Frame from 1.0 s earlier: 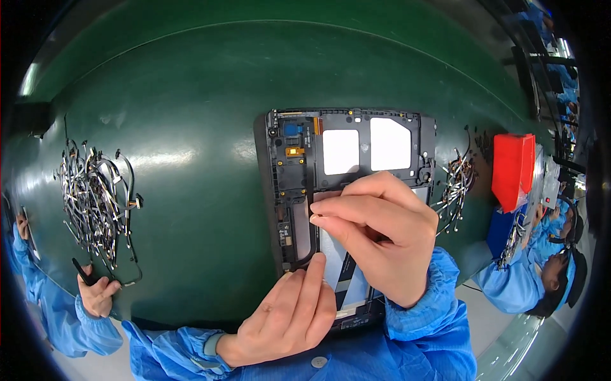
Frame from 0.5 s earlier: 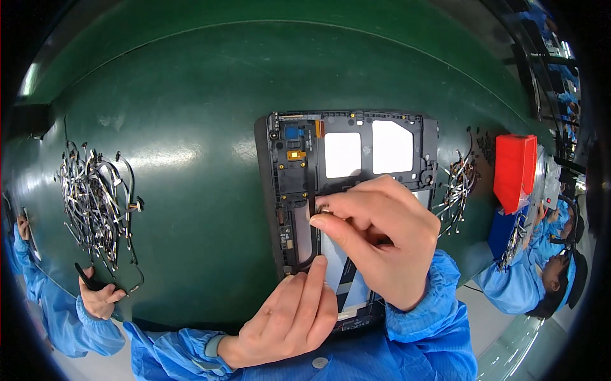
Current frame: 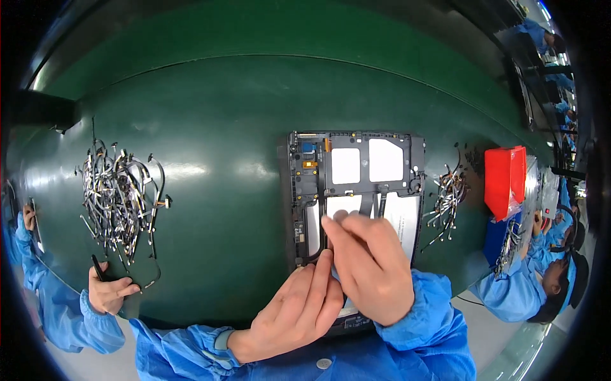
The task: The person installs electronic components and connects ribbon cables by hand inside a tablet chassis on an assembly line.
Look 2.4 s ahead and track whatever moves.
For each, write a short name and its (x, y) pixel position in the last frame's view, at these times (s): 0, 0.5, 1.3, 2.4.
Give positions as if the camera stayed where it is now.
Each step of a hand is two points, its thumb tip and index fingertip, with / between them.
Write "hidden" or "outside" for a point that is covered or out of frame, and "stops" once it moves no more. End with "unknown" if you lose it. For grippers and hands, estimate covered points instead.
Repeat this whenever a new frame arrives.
black tablet chassis: (353, 224) (371, 219) (344, 50) outside
left hand: (325, 287)/(322, 276) (328, 307)/(308, 271) (176, 275)/(166, 262) (195, 247)/(191, 243)
right hand: (340, 247)/(330, 225) (418, 250)/(430, 217) (415, 75)/(414, 47) (263, 129)/(234, 98)

